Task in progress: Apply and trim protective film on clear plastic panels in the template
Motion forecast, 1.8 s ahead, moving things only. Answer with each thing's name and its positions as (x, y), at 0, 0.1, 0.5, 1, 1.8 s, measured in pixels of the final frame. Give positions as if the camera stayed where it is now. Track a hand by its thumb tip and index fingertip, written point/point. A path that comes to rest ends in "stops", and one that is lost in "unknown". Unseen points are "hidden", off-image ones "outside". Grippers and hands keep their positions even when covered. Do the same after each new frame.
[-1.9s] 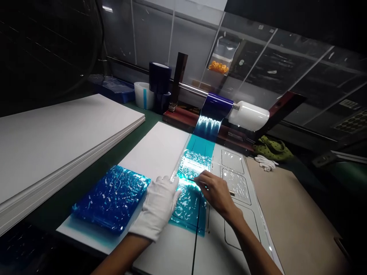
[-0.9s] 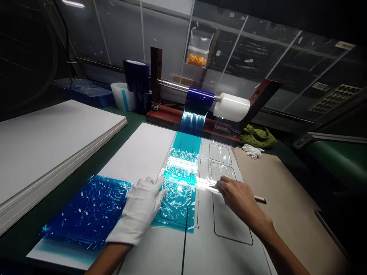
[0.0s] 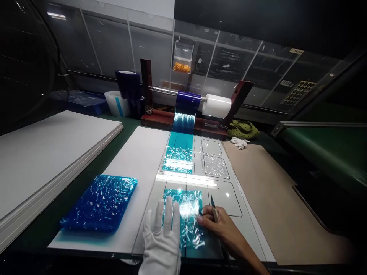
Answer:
metal craft knife: (214, 210) (215, 211) (190, 234) (178, 239) (184, 236)
panel covered in blue film: (183, 218) (183, 221) (155, 223) (97, 198) (105, 198)
left hand: (168, 228)/(177, 202) (172, 237)/(173, 208) (133, 220)/(128, 211) (66, 196)/(64, 188) (89, 186)/(89, 184)
right hand: (196, 216)/(205, 221) (196, 219)/(207, 225) (182, 249)/(181, 233) (173, 249)/(176, 252) (175, 249)/(183, 254)

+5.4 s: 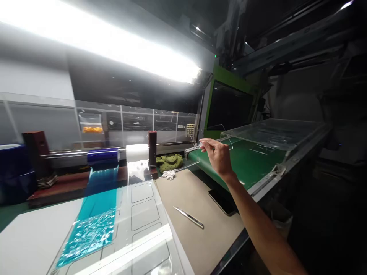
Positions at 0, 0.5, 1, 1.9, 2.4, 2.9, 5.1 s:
metal craft knife: (189, 218) (189, 218) (189, 218) (189, 218) (189, 218) hidden (180, 210)
clear plastic panel: (194, 134) (31, 59) hidden outside outside outside outside
clear plastic panel: (220, 138) hidden hidden outside outside outside (170, 196)
right hand: (203, 141)/(198, 143) (152, 93)/(140, 82) unknown

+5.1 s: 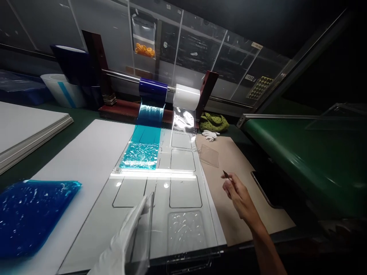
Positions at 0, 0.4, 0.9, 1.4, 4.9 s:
metal craft knife: (229, 178) (189, 272) outside outside (238, 202)
clear plastic panel: (144, 233) (165, 262) (164, 274) (174, 272) (185, 190)
clear plastic panel: (209, 156) (209, 156) (209, 156) (209, 156) (214, 150)
left hand: (155, 273)/(144, 203) outside/(154, 222) outside/(164, 230) outside/(177, 228) unknown
right hand: (225, 180)/(220, 183) outside unknown

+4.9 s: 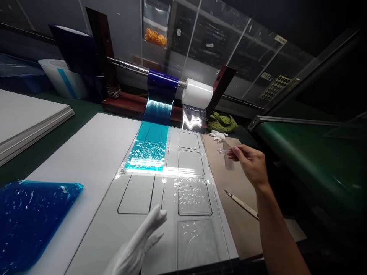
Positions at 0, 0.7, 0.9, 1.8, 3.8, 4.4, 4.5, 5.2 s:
metal craft knife: (242, 204) (242, 204) (242, 204) (242, 204) (249, 209) outside outside outside
clear plastic panel: (229, 155) (206, 273) (198, 269) outside (171, 266) outside outside outside
right hand: (232, 147)/(227, 151) (259, 228)/(228, 217) (226, 244)/(213, 251) (225, 260)/(220, 268) (258, 215)/(242, 210) unknown

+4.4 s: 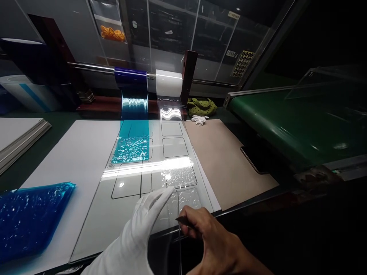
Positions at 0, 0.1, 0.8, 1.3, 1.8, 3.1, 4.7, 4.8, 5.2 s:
metal craft knife: (185, 222) (185, 222) (193, 229) (199, 226) (206, 223) (227, 167) stops
clear plastic panel: (175, 231) (177, 231) (188, 234) (176, 217) (177, 214) (162, 183) (179, 147) (179, 147) (175, 145)
left hand: (176, 260)/(173, 188) (177, 262)/(175, 188) outside/(184, 191) (176, 242)/(177, 182) (174, 226)/(173, 181) (165, 183)/(138, 158) unknown
right hand: outside/(188, 237) outside/(188, 237) outside/(200, 246) (205, 247)/(213, 231) (197, 224)/(198, 232) (166, 212)/(175, 169) (186, 154)/(177, 128) (186, 153)/(178, 127) (188, 156)/(183, 133)

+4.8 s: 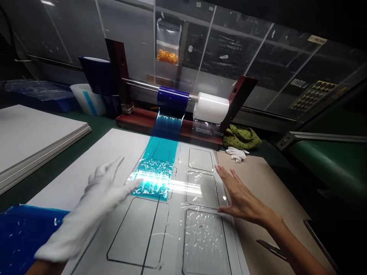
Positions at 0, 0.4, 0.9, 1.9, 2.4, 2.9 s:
metal craft knife: (274, 250) (274, 250) (274, 250) (274, 250) (274, 250) (289, 252)
panel covered in blue film: (151, 178) (151, 178) (150, 188) outside outside hidden
blue protective film strip: (163, 144) (163, 146) (161, 145) (148, 183) (140, 210) (140, 210)
right hand: (218, 207)/(216, 168) (224, 217)/(224, 182) (201, 222)/(196, 211) unknown

